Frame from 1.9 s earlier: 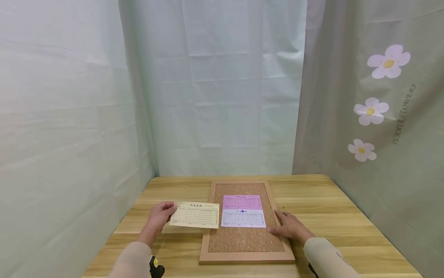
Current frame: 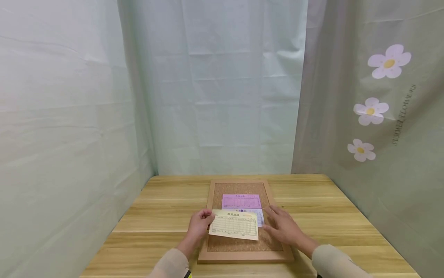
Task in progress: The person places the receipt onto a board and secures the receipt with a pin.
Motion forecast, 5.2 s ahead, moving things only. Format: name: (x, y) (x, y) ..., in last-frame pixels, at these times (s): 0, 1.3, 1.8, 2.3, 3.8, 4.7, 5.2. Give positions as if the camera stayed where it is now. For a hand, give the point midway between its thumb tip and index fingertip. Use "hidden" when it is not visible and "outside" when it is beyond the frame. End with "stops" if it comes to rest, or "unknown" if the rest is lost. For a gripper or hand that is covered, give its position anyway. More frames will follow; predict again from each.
pale yellow receipt: (234, 225) (243, 235) (243, 236) stops
left hand: (207, 216) (217, 226) (216, 224) (215, 222) (217, 238) stops
right hand: (257, 217) (251, 237) (251, 239) (251, 239) (253, 239) (254, 240) (257, 240)

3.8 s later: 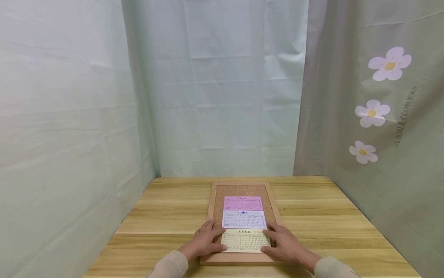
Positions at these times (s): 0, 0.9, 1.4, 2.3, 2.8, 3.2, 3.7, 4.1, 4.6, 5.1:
right hand: (254, 241) (255, 241) (258, 242) (267, 225) (276, 213) (281, 205) (284, 200) (284, 203) (281, 205) (281, 207)

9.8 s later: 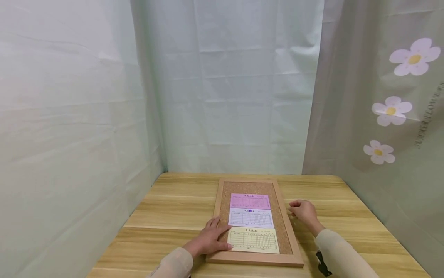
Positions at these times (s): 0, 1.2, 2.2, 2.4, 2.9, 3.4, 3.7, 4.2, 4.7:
small metal thumbtack: (289, 205) (280, 206) (268, 216) (266, 217) (261, 219) (257, 223) (254, 227) stops
right hand: (283, 209) (273, 210) (261, 218) (259, 219) (254, 222) (249, 225) (247, 228) (246, 231) (245, 233)

